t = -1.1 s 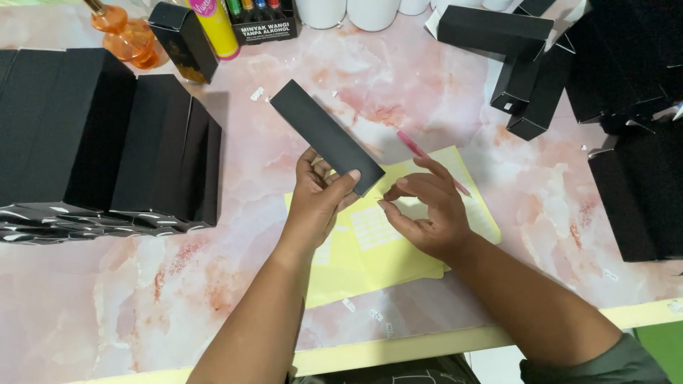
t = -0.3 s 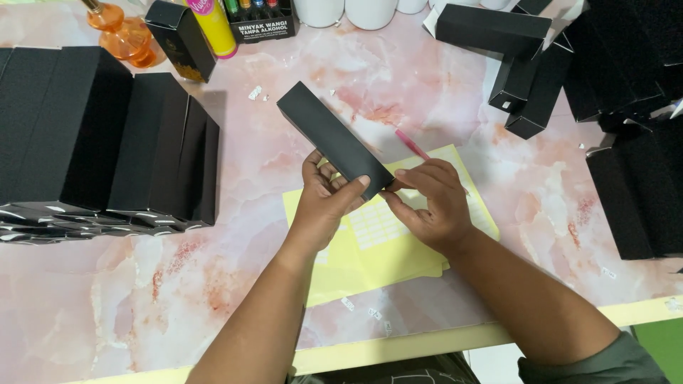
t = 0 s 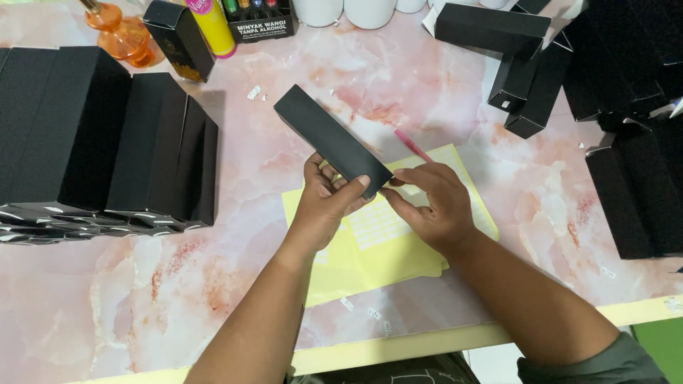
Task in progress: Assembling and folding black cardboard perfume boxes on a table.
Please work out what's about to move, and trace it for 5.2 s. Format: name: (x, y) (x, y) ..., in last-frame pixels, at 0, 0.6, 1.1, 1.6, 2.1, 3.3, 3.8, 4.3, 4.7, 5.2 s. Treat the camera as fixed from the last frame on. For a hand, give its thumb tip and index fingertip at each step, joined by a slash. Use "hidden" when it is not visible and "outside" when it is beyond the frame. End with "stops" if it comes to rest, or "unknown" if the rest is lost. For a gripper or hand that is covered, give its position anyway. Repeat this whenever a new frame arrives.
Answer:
long black cardboard perfume box: (333, 142) (421, 190) (452, 179) (442, 177) (397, 138) (124, 126) (115, 134) stops
left hand: (369, 180)/(333, 151) (400, 244)/(399, 185) (409, 234)/(412, 203) (396, 215)/(396, 174) (350, 177)/(324, 160) (219, 238)/(149, 216) (209, 235)/(139, 219) (331, 194)/(298, 159) (353, 178)/(359, 166) (354, 184)/(358, 165)
right hand: (388, 189)/(399, 170) (448, 150)/(460, 101) (492, 113)/(482, 113) (505, 104)/(460, 123) (473, 109)/(467, 110) (139, 30)/(154, 43) (148, 29)/(133, 43) (264, 102)/(257, 67) (363, 201)/(361, 172) (363, 200)/(359, 174)

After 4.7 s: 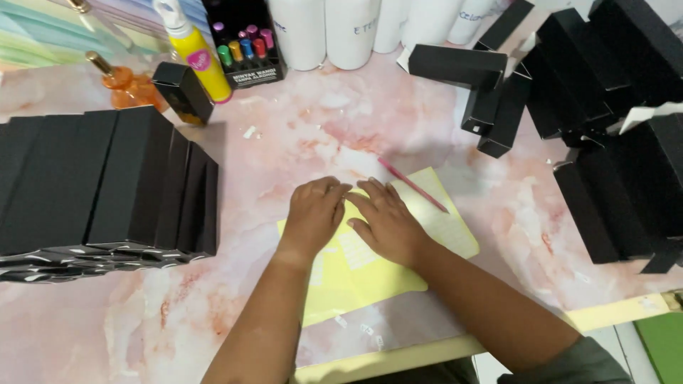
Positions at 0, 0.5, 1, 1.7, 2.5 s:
bunch of black cardboard boxes: (627, 194) (627, 194) (627, 194) (624, 183) (500, 190)
left hand: (341, 202)/(346, 190) (341, 207)/(344, 190) (443, 178)/(430, 144) (673, 167)/(570, 167) (523, 176)/(456, 165)
right hand: (350, 223)/(347, 196) (350, 222)/(346, 198) (453, 195)/(455, 151) outside (540, 155)/(600, 132)

